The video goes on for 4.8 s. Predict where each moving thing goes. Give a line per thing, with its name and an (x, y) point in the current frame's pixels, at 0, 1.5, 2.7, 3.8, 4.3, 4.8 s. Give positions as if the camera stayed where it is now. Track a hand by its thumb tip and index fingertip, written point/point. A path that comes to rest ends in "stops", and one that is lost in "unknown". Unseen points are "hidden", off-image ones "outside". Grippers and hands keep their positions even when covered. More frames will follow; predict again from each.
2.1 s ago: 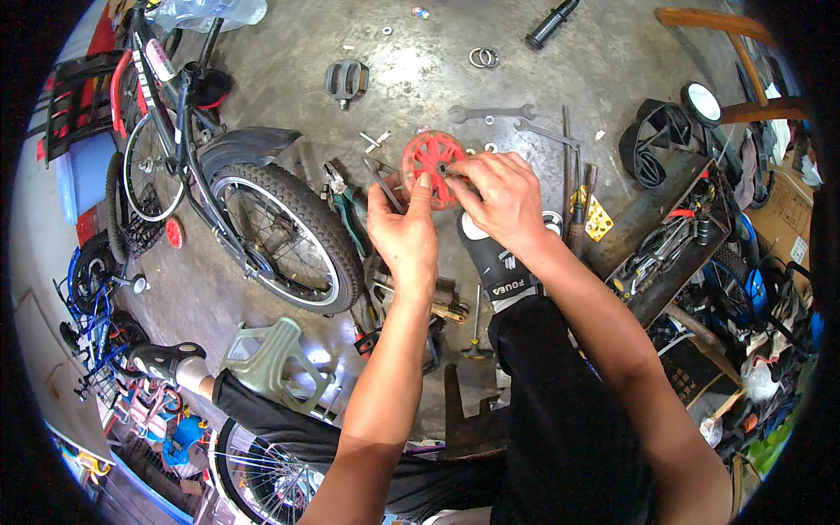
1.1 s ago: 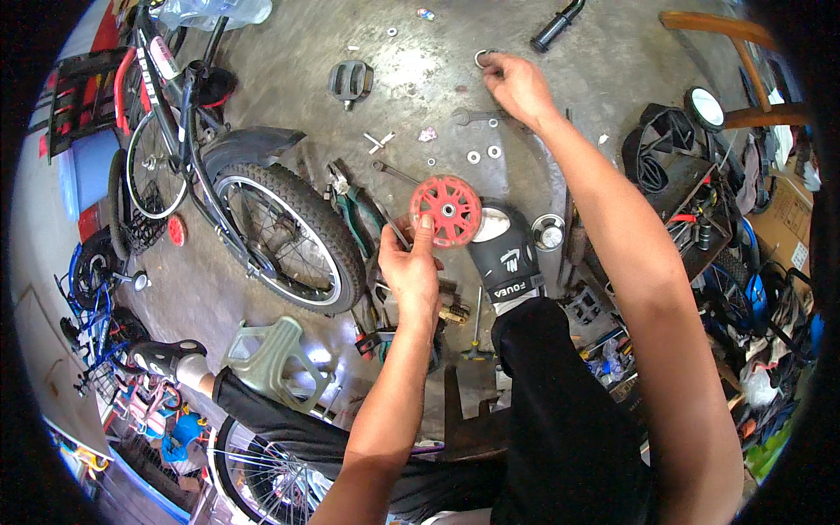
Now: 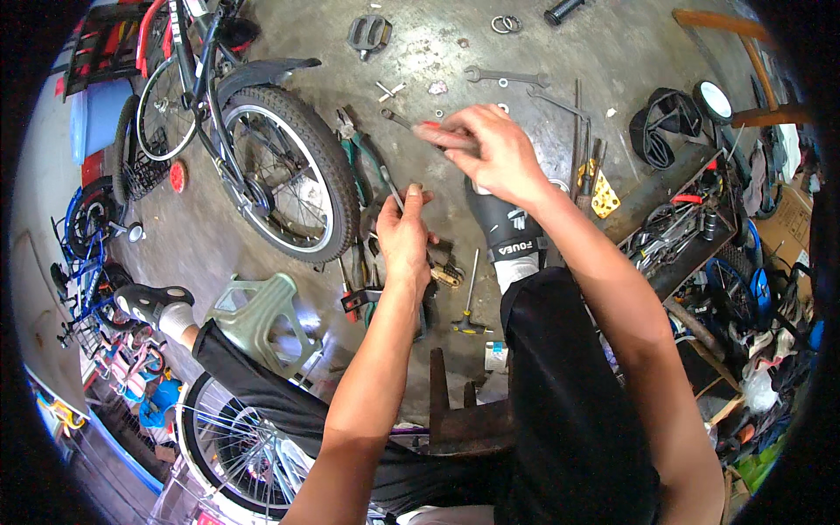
red plastic training wheel: (444, 135) (446, 180) stops
dark open-end wrench: (394, 192) (498, 183) (504, 154) (419, 92) (399, 114) (400, 176)
left hand: (414, 184)/(420, 188) (494, 202)/(502, 166) (504, 173)/(508, 143) (432, 106)/(424, 108) (413, 132)/(397, 125) (427, 271)/(407, 252)
right hand: (456, 154)/(452, 130) (543, 75)/(501, 64) (548, 73)/(513, 68) (555, 91)/(535, 89) (552, 101)/(540, 100) (479, 133)/(483, 129)

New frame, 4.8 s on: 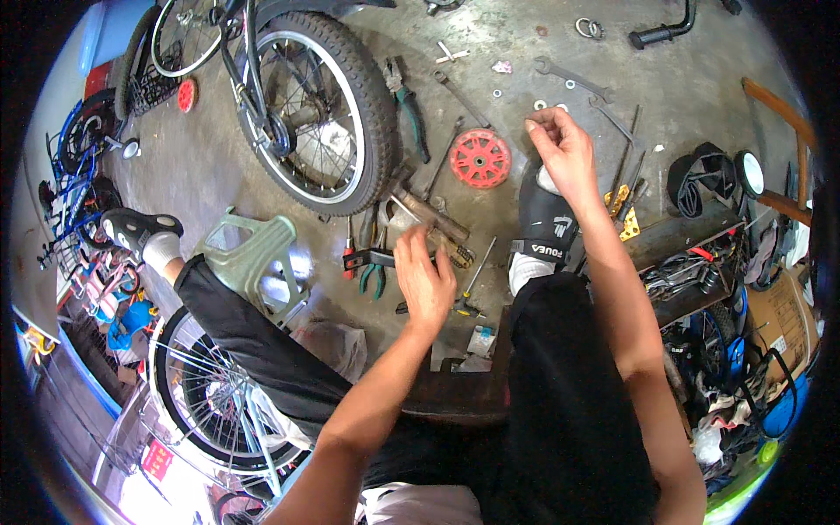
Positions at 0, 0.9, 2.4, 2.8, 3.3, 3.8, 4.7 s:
red plastic training wheel: (480, 159) (480, 159) (497, 136) (498, 124) stops
screwdriver with worn yellow handle: (444, 249) (429, 233) (490, 166) (489, 150) (472, 167) (479, 164) (452, 181)
slim metal socket wrench: (462, 100) (462, 100) (469, 88) stops
left hand: (441, 247)/(425, 223) (468, 246)/(434, 252) (468, 192)/(460, 170) (468, 173)/(460, 152) (466, 197)/(445, 189) (472, 196)/(448, 199) (425, 206)/(422, 198)
right hand: (532, 125)/(536, 122) (507, 142)/(511, 122) (519, 122)/(529, 115) (520, 108)/(532, 99) (516, 114)/(528, 106) (515, 121)/(521, 108) (501, 144)/(511, 125)

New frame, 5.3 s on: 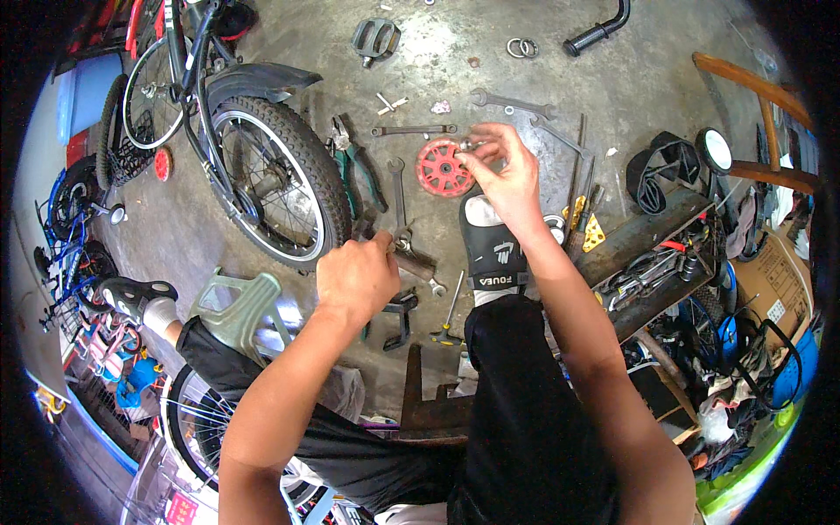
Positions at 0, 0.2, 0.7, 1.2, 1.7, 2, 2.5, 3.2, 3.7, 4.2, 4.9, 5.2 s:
red plastic training wheel: (445, 167) (445, 167) (445, 167) (445, 167) (443, 168) (438, 163) (427, 182) (434, 181) stops
screwdriver with worn yellow handle: (392, 241) (393, 241) (393, 238) (394, 239) (396, 245) (401, 249) (401, 251) (410, 225) (414, 227) (425, 217) (421, 228) (433, 220)
small silver bearing: (466, 146) (476, 141) (524, 122) (493, 126) stops
left hand: (385, 261)/(382, 245) (384, 260)/(381, 246) (384, 253)/(376, 249) (384, 254)/(377, 248) (388, 266)/(384, 252) (394, 273)/(385, 263) (396, 282)/(389, 262) (407, 246)/(401, 223) (410, 246)/(405, 224) (426, 250)/(416, 227) (419, 253)/(402, 242) (443, 243)/(426, 246)
right hand: (466, 155)/(475, 138) (470, 153)/(481, 132) (515, 130)/(526, 115) (493, 136)/(502, 121) (456, 166)/(470, 140) (444, 173)/(454, 149) (444, 194)/(449, 175) (456, 163)/(446, 147) (452, 164)/(455, 151) (442, 159)/(451, 148) stops

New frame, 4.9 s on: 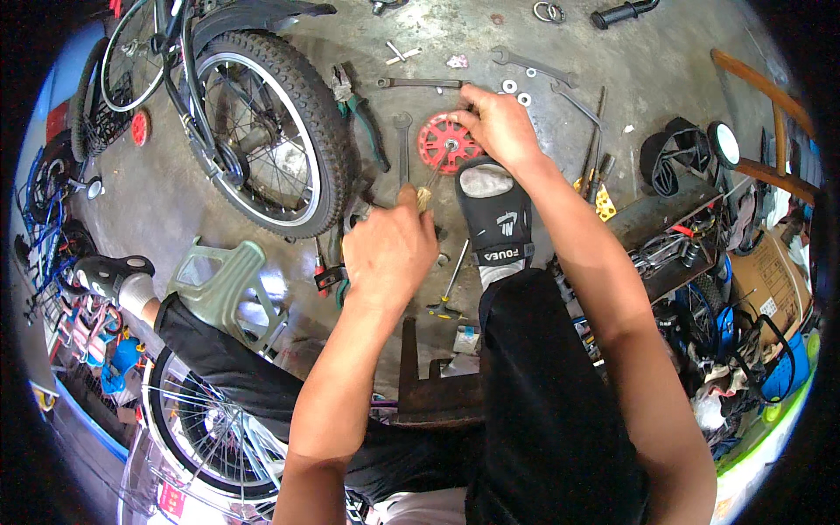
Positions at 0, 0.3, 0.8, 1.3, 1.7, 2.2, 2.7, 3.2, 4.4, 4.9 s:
screwdriver with worn yellow handle: (427, 192) (443, 182) (432, 187) (423, 192) (430, 194) (417, 204) (378, 229) (375, 216) (378, 208) (376, 208)
small silver bearing: (450, 144) (448, 144) (447, 145) (446, 144) (446, 154) (439, 155) (500, 109) (523, 93) stops
left hand: (425, 219)/(405, 207) (455, 208)/(433, 211) (440, 216)/(416, 207) (421, 220)/(407, 195) (429, 217)/(413, 202) (420, 226)/(404, 210) (385, 252)/(366, 240) (382, 231)/(361, 231) stops
right hand: (450, 116)/(462, 107) (448, 116)/(464, 109) (447, 117)/(458, 105) (448, 117)/(458, 106) (457, 128)/(459, 112) (444, 160)/(436, 146) (496, 123)/(508, 91) (513, 103)/(526, 85) (537, 103)/(527, 100) (537, 100)/(529, 102)

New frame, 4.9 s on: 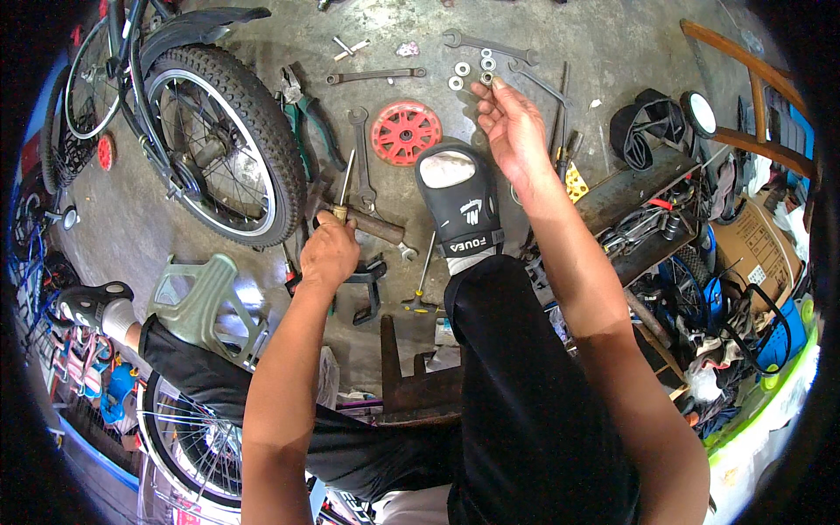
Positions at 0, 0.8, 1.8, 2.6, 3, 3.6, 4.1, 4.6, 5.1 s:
small silver bearing: (487, 79) (474, 91) (470, 94) (470, 94) hidden hidden hidden hidden hidden
flat metal washer: (455, 83) (455, 83) (455, 83) (455, 83) (471, 73) (470, 74) (473, 76) (473, 93) (473, 93)
right hand: (498, 82)/(489, 84) (474, 93)/(487, 80) (481, 69)/(472, 59) (452, 93)/(468, 78) (477, 70)/(470, 75) (478, 72)/(470, 72) (481, 75)/(472, 78) (487, 76)/(485, 88) outside

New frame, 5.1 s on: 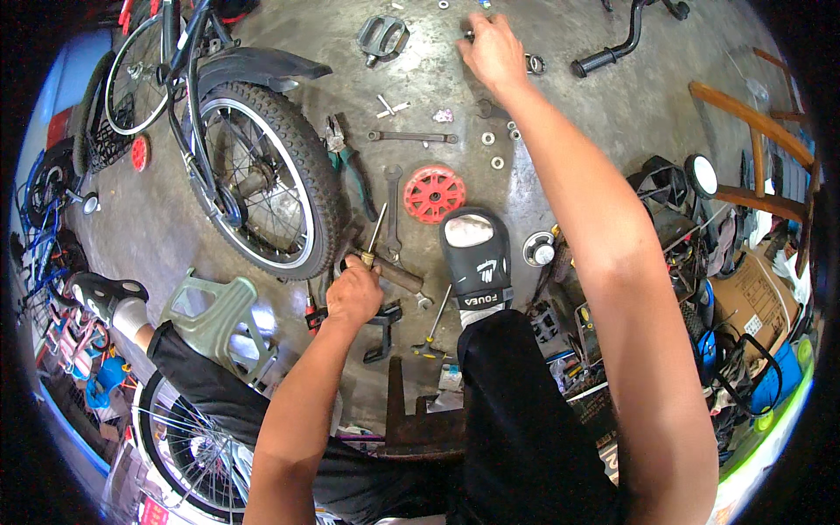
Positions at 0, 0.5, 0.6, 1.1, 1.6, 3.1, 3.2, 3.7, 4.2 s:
red plastic training wheel: (434, 194) (434, 194) (434, 194) (432, 189) (429, 200) (172, 182) (155, 178) stops
screwdriver with worn yellow handle: (370, 253) (370, 252) (371, 251) (373, 252) (375, 248) (354, 281) stops
left hand: (377, 268)/(353, 270) (378, 268)/(355, 269) (379, 266)/(355, 267) (381, 267)/(357, 269) (385, 265)/(360, 264) (260, 315)/(258, 299) (255, 311)/(253, 296) (235, 296)/(235, 281) (319, 293)/(307, 280)
right hand: (464, 39)/(472, 28) (496, 146)/(502, 131) (500, 150)/(505, 135) (447, 177)/(453, 158) (444, 194)/(456, 175) (189, 177)/(198, 171) (182, 185)/(194, 175) (95, 342)/(111, 302) (215, 387)/(190, 318)

